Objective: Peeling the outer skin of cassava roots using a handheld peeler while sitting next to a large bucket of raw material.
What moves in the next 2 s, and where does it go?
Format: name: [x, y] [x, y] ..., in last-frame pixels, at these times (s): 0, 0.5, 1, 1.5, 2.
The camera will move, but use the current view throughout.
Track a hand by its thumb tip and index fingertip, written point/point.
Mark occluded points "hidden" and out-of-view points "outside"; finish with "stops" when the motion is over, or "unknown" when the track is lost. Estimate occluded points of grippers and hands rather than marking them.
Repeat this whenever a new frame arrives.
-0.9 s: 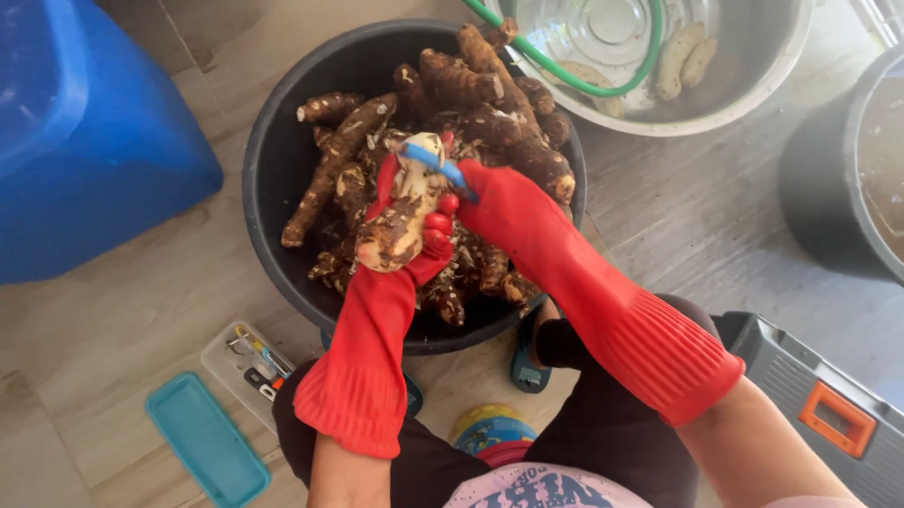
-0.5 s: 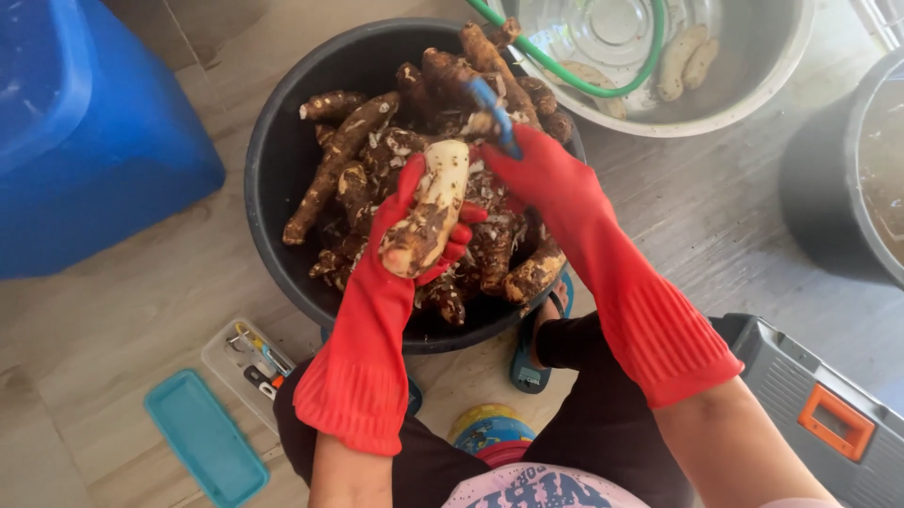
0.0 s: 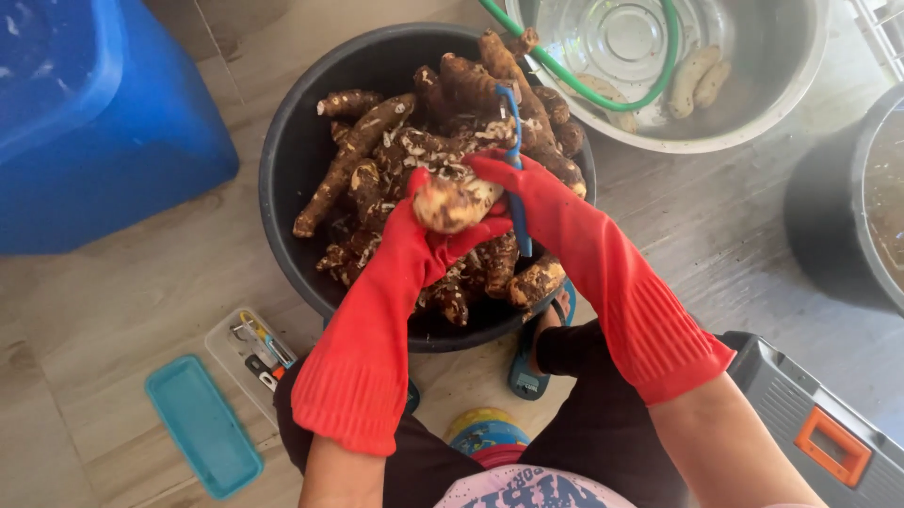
partly peeled cassava root: [456, 203] [415, 190] [442, 207] stops
blue handheld peeler: [514, 162] [465, 178] [463, 142] [444, 190] [448, 194]
left hand: [426, 170]/[494, 191] [370, 157]/[408, 141] [399, 159]/[449, 165] [406, 161]/[454, 177] [405, 162]/[443, 178]
right hand: [470, 161]/[471, 159] [441, 205]/[470, 218] [476, 186]/[483, 167] [457, 211]/[471, 204] [470, 213]/[472, 225]

